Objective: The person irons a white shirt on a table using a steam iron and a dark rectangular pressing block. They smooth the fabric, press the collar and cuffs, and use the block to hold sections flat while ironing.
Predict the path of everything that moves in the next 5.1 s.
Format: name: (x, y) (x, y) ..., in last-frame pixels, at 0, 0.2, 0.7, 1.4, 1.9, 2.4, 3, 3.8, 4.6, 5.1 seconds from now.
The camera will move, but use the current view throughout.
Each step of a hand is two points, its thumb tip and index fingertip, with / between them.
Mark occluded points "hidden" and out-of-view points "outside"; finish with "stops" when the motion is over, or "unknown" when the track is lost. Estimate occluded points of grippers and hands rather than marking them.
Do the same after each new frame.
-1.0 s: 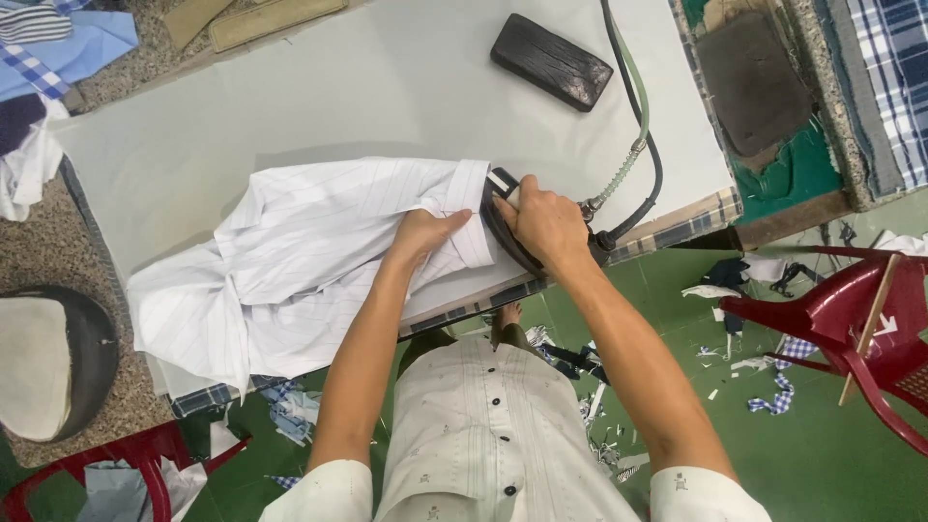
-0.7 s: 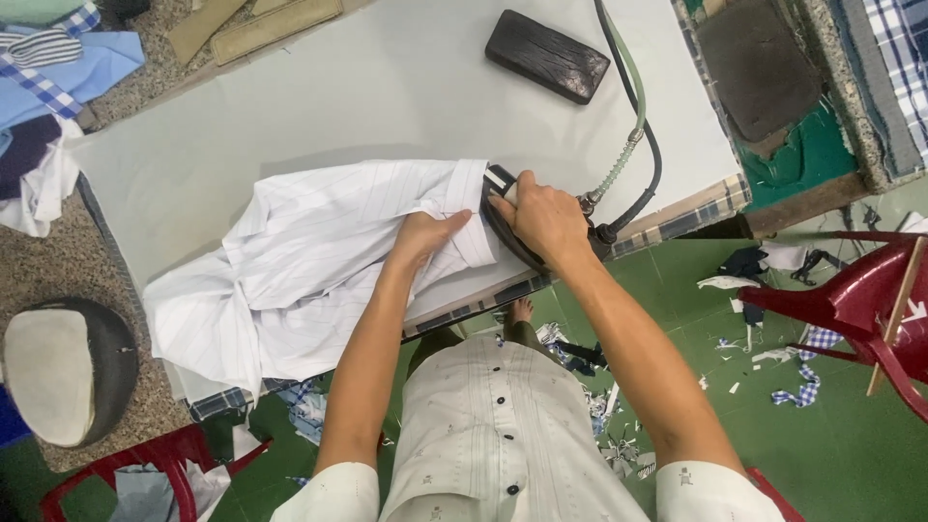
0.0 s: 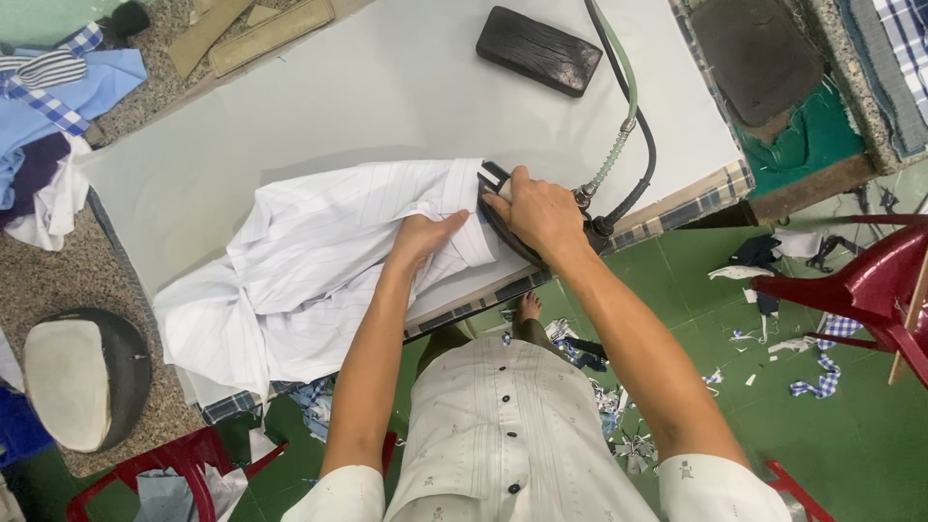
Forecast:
steam iron: (534, 220) (537, 223) (551, 221) (777, 79) (777, 69) stops
dark rectangular pressing block: (538, 51) (538, 51) (538, 51) (538, 51) (538, 51) (538, 51) (583, 162) (531, 198) (523, 192) (525, 190)
white shirt: (319, 270) (321, 271) (325, 262) (329, 250) (334, 249) (323, 254) (314, 258) (310, 261) (311, 262) (302, 263)
left hand: (473, 218)/(444, 210) (475, 217)/(445, 211) (478, 217)/(441, 213) (472, 212)/(448, 237) (478, 211)/(427, 227) (475, 211)/(432, 219) (470, 215)/(428, 219) (464, 220)/(435, 217) (418, 240)/(425, 235) (422, 225)/(430, 220)
right hand: (490, 199)/(519, 198) (493, 204)/(522, 199) (506, 216)/(532, 209) (795, 8)/(830, 26) (689, 81)/(719, 19) (585, 307)/(565, 291) (583, 196)/(582, 149) (494, 238)/(483, 206) (500, 183)/(499, 176) (443, 228)/(448, 222)

